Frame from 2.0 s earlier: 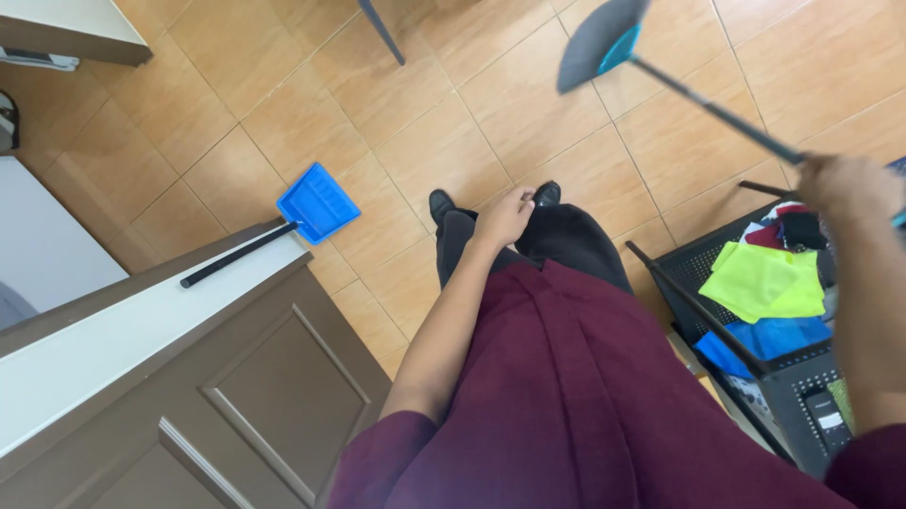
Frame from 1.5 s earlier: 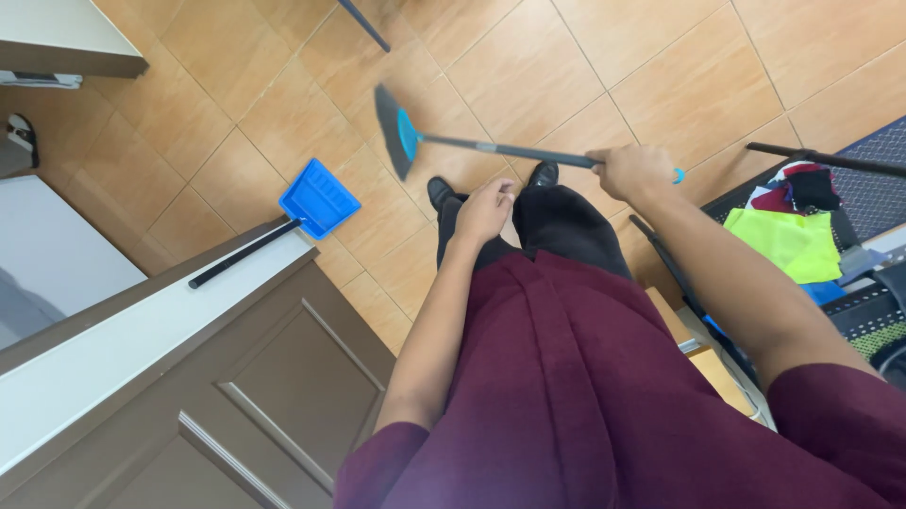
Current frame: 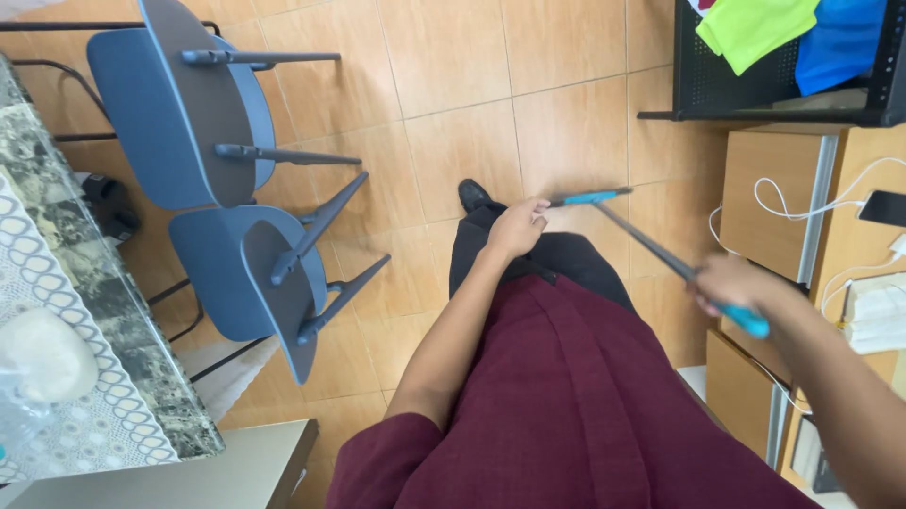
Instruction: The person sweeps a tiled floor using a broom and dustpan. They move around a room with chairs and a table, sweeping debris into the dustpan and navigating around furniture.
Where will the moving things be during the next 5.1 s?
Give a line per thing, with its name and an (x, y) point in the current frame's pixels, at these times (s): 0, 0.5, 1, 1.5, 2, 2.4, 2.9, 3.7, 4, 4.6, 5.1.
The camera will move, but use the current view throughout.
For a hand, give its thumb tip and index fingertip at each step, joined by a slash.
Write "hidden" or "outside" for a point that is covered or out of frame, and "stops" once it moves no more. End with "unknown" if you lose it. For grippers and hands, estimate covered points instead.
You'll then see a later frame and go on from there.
grey and teal broom: (640, 238) (602, 49) (706, 72) outside outside outside outside (557, 19) (530, 77) (452, 9) outside
left hand: (545, 219)/(546, 204) (533, 196)/(534, 183) (604, 150)/(604, 135) (649, 75)/(649, 60) (616, 17)/(614, 7) outside outside (583, 57)/(569, 33) (571, 115)/(549, 92) (500, 106)/(482, 91) (459, 95)/(437, 80)
right hand: (690, 286)/(692, 297) (634, 126)/(632, 127) (718, 164)/(716, 164) (782, 26)/(771, 21) outside outside outside (701, 67)/(730, 64) (589, 65)/(599, 60) (584, 28)/(587, 21) outside

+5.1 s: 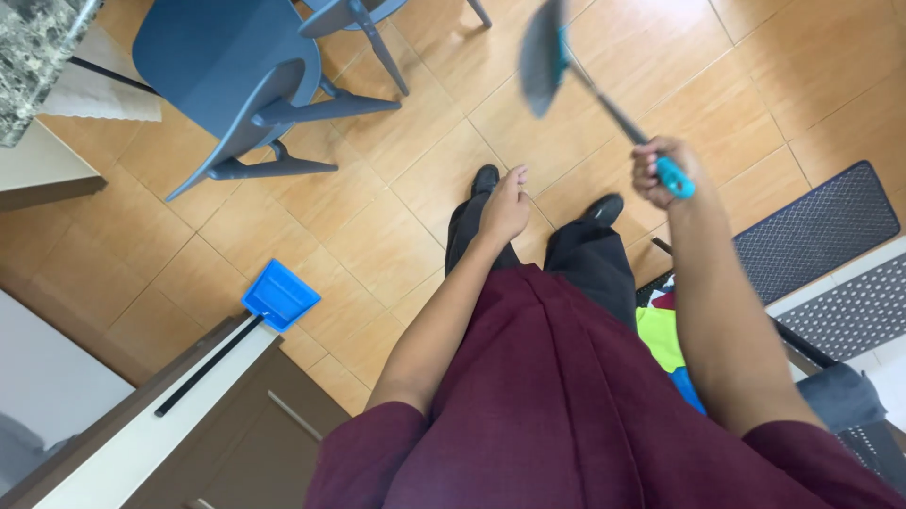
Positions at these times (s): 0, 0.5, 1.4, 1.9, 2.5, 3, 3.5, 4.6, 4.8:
grey and teal broom: (596, 93) (728, 148) (690, 186) (433, 274) (758, 104) outside outside outside outside
left hand: (523, 194)/(524, 167) (639, 199)/(634, 177) (619, 238)/(613, 215) (478, 276)/(466, 260) (628, 153)/(630, 134) (739, 49)/(732, 29) outside outside outside
right hand: (643, 146)/(651, 152) (834, 262)/(837, 260) (789, 286)/(794, 285) (511, 272)/(503, 254) (861, 177)/(866, 176) outside outside outside outside

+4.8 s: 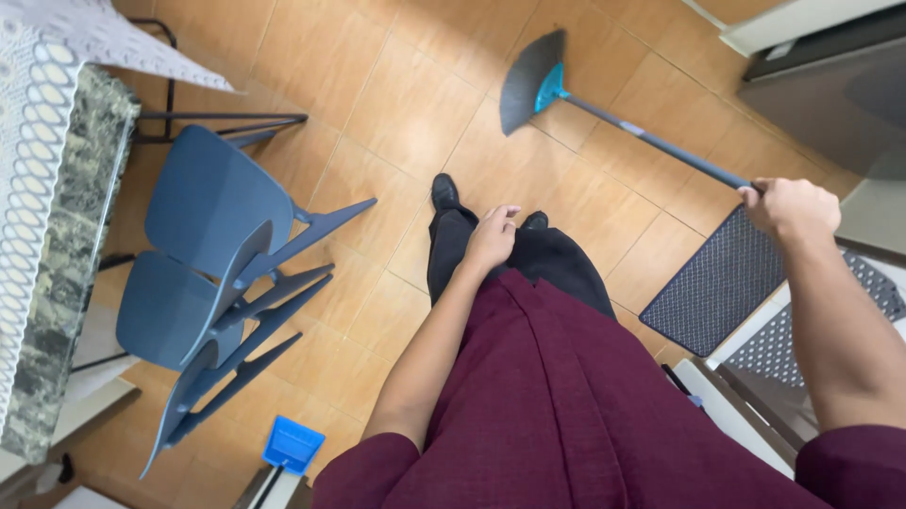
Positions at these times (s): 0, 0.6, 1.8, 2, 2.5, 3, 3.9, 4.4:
grey and teal broom: (637, 131) (612, 169) outside outside outside outside outside outside
left hand: (510, 220)/(514, 206) (522, 208)/(529, 195) (320, 12)/(327, 4) outside outside outside outside outside
right hand: (742, 194)/(755, 190) (699, 240)/(706, 236) (651, 23)/(668, 30) outside outside outside outside outside

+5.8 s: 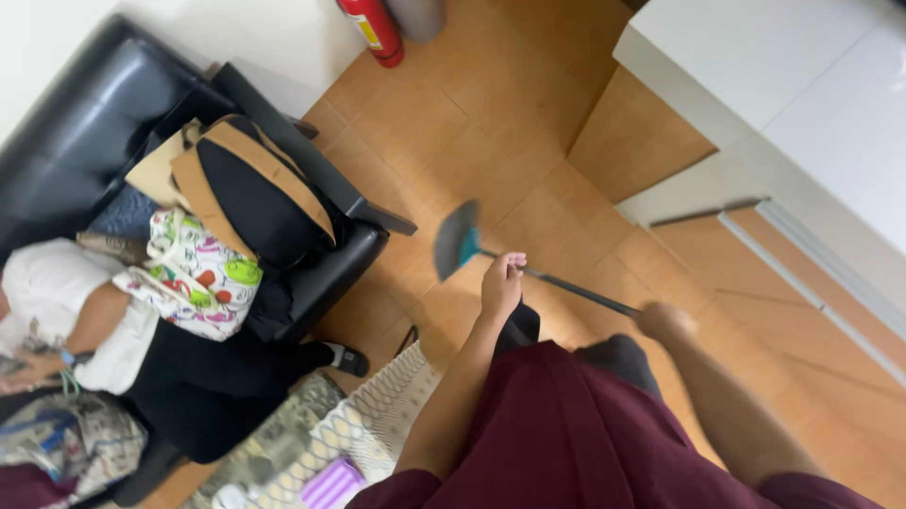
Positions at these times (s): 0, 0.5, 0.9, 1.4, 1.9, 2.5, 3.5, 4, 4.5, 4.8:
grey and teal broom: (542, 277) (613, 250) (562, 123) (616, 285) (545, 161) (509, 158) (546, 209) (647, 293) (652, 317) (756, 412)
left hand: (515, 266)/(522, 256) (588, 242)/(600, 239) (544, 217)/(554, 212) (547, 206)/(556, 209) (543, 218)/(554, 220) (525, 194)/(540, 186) (514, 197)/(529, 197) (557, 230)/(572, 233) (564, 250)/(577, 257) (590, 295)/(602, 302)
right hand: (634, 318)/(646, 324) (715, 359)/(723, 375) (578, 189)/(572, 195) (675, 389)/(684, 405) (586, 255)/(588, 270) (553, 222)/(562, 235) (589, 303)/(592, 316) (670, 441)/(675, 465) (695, 423)/(701, 446) outside

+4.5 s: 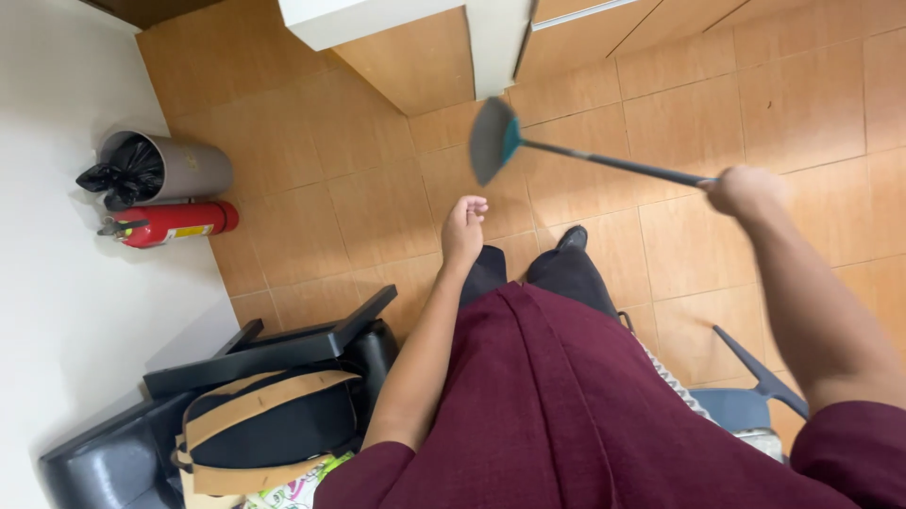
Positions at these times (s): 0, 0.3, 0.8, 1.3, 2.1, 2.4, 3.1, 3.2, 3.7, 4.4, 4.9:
grey and teal broom: (583, 156) (727, 118) (665, 156) (653, 187) (560, 205) (444, 231) (468, 218) (521, 203) (806, 114) (643, 191) (838, 159)
left hand: (471, 208)/(483, 200) (524, 211)/(538, 203) (588, 208)/(599, 199) (570, 222)/(580, 213) (591, 233)/(583, 205) (501, 227)/(488, 241) (498, 251)/(494, 219) (513, 251)/(510, 217) (596, 257)/(599, 224) (650, 233)/(653, 202) (666, 201)/(672, 171)
right hand: (699, 183)/(724, 190) (851, 144)/(890, 154) (799, 185)/(821, 182) (783, 199)/(802, 204) (659, 257)/(689, 263) (527, 250)/(541, 245) (546, 238)/(516, 225) (596, 233)/(572, 221) (865, 154)/(862, 164) (719, 216)/(702, 209) outside

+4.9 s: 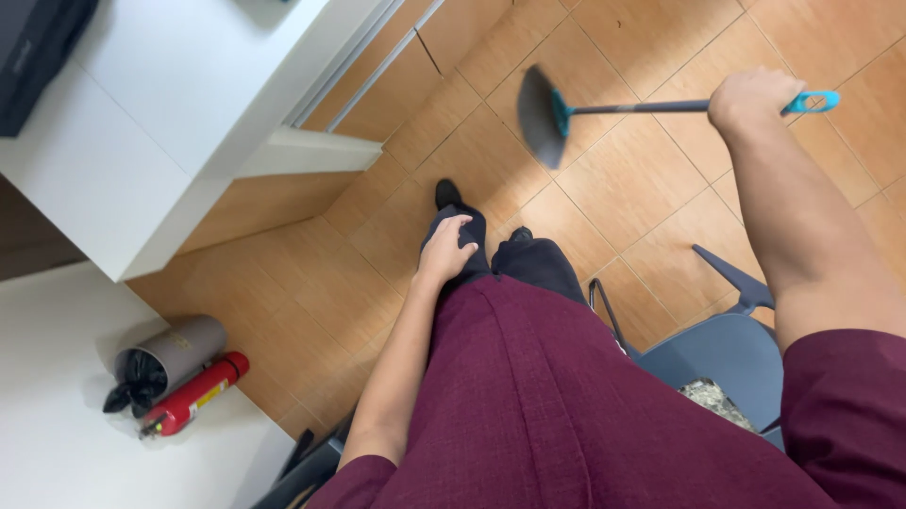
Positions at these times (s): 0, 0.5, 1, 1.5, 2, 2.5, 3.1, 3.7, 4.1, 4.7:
grey and teal broom: (630, 107) (636, 35) (555, 31) outside outside outside outside outside outside outside
left hand: (475, 247)/(468, 217) (482, 148)/(489, 118) (532, 81)/(543, 53) (602, 14)/outside outside outside outside outside outside outside
right hand: (725, 112)/(736, 109) (681, 80)/(682, 94) (638, 43)/(635, 56) (810, 30)/(822, 42) (795, 16)/(790, 37) outside/(894, 1) (856, 24)/(843, 61) outside outside/(789, 11) outside/(700, 1)

